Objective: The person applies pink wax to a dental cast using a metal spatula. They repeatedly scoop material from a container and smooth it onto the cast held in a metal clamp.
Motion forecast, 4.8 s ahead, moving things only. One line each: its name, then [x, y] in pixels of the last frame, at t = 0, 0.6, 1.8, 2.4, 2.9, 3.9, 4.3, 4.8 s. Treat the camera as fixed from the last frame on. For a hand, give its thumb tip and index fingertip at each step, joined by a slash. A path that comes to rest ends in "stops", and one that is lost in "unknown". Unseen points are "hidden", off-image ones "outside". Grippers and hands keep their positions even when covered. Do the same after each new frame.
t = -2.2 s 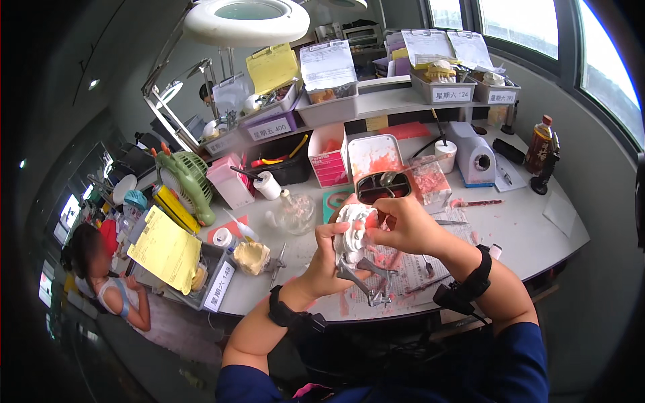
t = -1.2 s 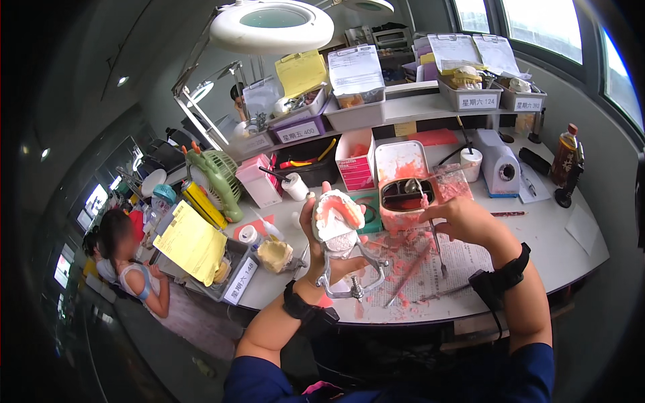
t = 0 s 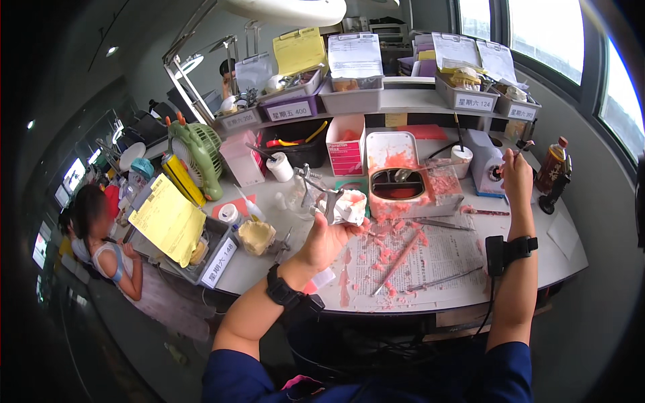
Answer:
white dental cast with pink wax on metal articulator: [341, 205] [346, 208] [351, 220] [363, 225] [363, 226] [357, 221] stops
double-ended metal wax spatula: [512, 159] [513, 160] [438, 173] [417, 181] [428, 186] [494, 185] [487, 192] [496, 178]
left hand: [324, 212]/[358, 199] [330, 201]/[363, 202] [371, 239]/[347, 200] [374, 247]/[362, 204] [373, 246]/[361, 202] [372, 246]/[353, 197] [374, 247]/[353, 197] [370, 241]/[348, 193]
right hand: [509, 150]/[507, 163] [507, 149]/[508, 168] [450, 164]/[437, 179] [421, 190]/[415, 204] [415, 199]/[412, 211] [422, 180]/[415, 199] [412, 191]/[410, 204] [434, 171]/[433, 181]

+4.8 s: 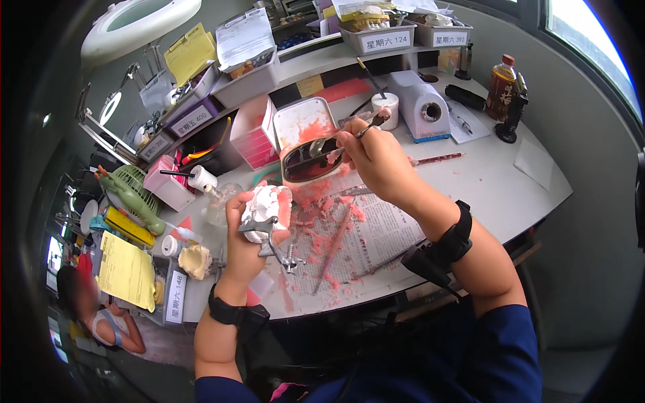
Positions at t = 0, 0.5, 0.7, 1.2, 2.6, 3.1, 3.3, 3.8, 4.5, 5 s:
double-ended metal wax spatula: [353, 139] [334, 168] [327, 178] [320, 196] [327, 190] [352, 144] [347, 144] [333, 167] [334, 172] [327, 182]
right hand: [341, 134]/[347, 145] [313, 167]/[319, 179] [305, 180]/[314, 187] [300, 206]/[313, 203] [307, 196]/[311, 196] [339, 146]/[339, 155] [340, 139]/[343, 148] [319, 161]/[321, 179] [313, 179]/[320, 182] [310, 189]/[315, 190]

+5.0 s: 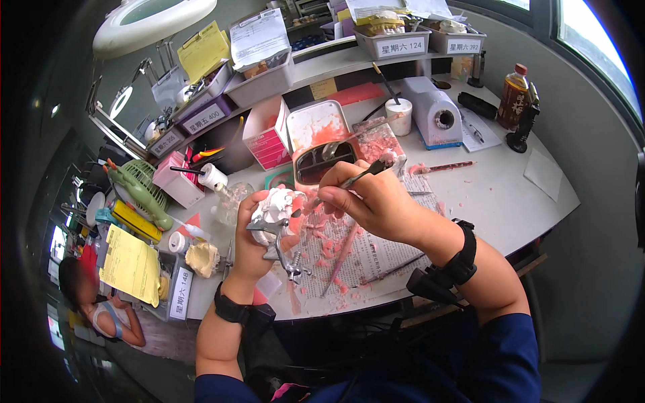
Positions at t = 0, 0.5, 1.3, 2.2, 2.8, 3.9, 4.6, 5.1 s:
white dental cast with pink wax on metal articulator: [276, 222] [278, 219] [277, 222] [278, 221] [278, 215] [275, 210] [282, 212] [277, 204]
double-ended metal wax spatula: [341, 186] [360, 151] [343, 174] [350, 166] [465, 97] [373, 141] [348, 176] [369, 149]
left hand: [301, 242]/[268, 194] [299, 238]/[266, 192] [302, 241]/[268, 191] [302, 243]/[271, 193] [299, 234]/[263, 188] [307, 235]/[267, 178] [310, 241]/[280, 182] [299, 235]/[288, 195]
right hand: [324, 193]/[328, 193] [350, 150]/[355, 153] [325, 175]/[328, 186] [336, 164]/[337, 174] [463, 89]/[464, 100] [373, 127]/[367, 141] [333, 176]/[337, 183] [358, 143]/[360, 151]

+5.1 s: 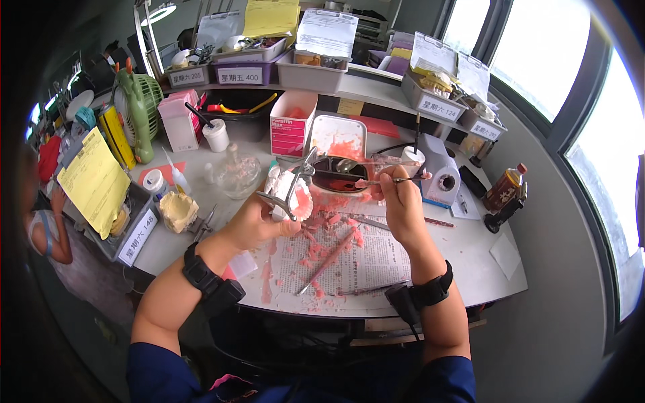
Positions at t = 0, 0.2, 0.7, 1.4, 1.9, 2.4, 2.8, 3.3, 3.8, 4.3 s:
white dental cast with pink wax on metal articulator: [288, 191] [286, 189] [289, 200] [283, 200] [283, 195] [290, 215] [291, 215] [289, 215] [289, 211] [278, 193]
double-ended metal wax spatula: [388, 181] [404, 179] [361, 198] [396, 188] [379, 188] [352, 200] [353, 201] [354, 201] [359, 199] [381, 181]
left hand: [300, 229]/[300, 187] [296, 213]/[303, 187] [291, 219]/[301, 200] [276, 192]/[291, 196] [262, 179]/[289, 189] [279, 190]/[306, 187] [282, 192]/[306, 189] [283, 196]/[299, 183] [278, 192]/[290, 180] [266, 175]/[276, 165]
right hand: [383, 172]/[378, 179] [409, 165]/[396, 176] [360, 187]/[354, 199] [396, 174]/[386, 188] [392, 172]/[378, 184] [357, 185]/[348, 198] [355, 186]/[344, 200] [347, 194]/[342, 205] [358, 187]/[353, 200] [381, 175]/[377, 181]

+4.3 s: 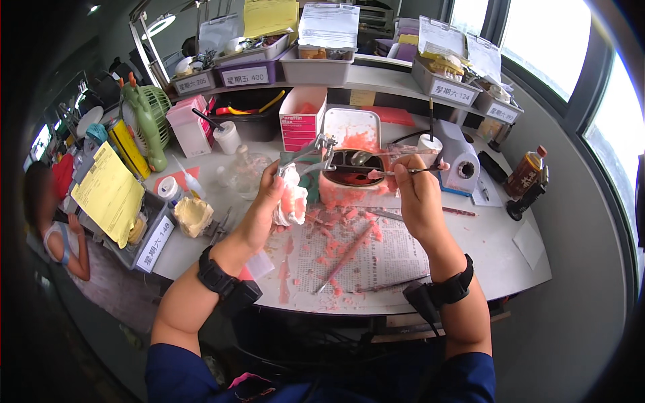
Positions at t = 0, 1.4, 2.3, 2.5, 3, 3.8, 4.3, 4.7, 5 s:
white dental cast with pink wax on metal articulator: [292, 191] [295, 195] [309, 209] [308, 212] stops
double-ended metal wax spatula: [398, 172] [417, 175] [387, 184] [383, 186] [386, 194] [387, 195] [388, 198] [387, 199] [388, 204]
left hand: [277, 174]/[288, 163] [278, 181]/[293, 163] [323, 247]/[312, 189] stops
right hand: [397, 166]/[394, 172] [418, 160]/[405, 174] [414, 166]/[394, 175] [408, 169]/[388, 181] [406, 178]/[388, 187] [404, 190]/[397, 189] [402, 196]/[397, 193] [403, 197]/[396, 195] [401, 203]/[396, 201]

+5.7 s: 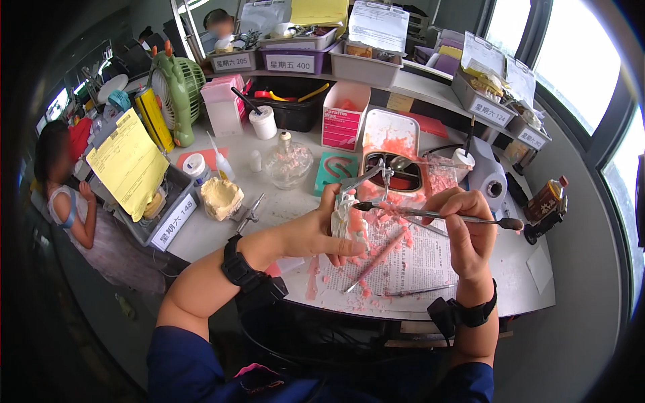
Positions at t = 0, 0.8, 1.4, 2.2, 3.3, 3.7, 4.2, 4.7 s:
white dental cast with pink wax on metal articulator: [350, 214] [350, 213] [348, 216] [352, 236] [351, 236] [352, 235] [352, 216] [351, 217]
double-ended metal wax spatula: [437, 215] [445, 210] [453, 183] [432, 206] [472, 181] [458, 181] [448, 188] [425, 199]
left hand: [363, 251]/[347, 189] [363, 251]/[347, 189] [359, 254]/[346, 202] [358, 278]/[353, 222] [352, 281]/[345, 202] [359, 282]/[354, 213] [362, 264]/[345, 184] [361, 267]/[347, 183]
right hand: [450, 217]/[445, 214] [459, 206]/[452, 203] [452, 178]/[444, 187] [454, 192]/[437, 204] [483, 168]/[469, 175] [461, 171]/[449, 177] [475, 178]/[457, 182] [452, 184]/[434, 192]

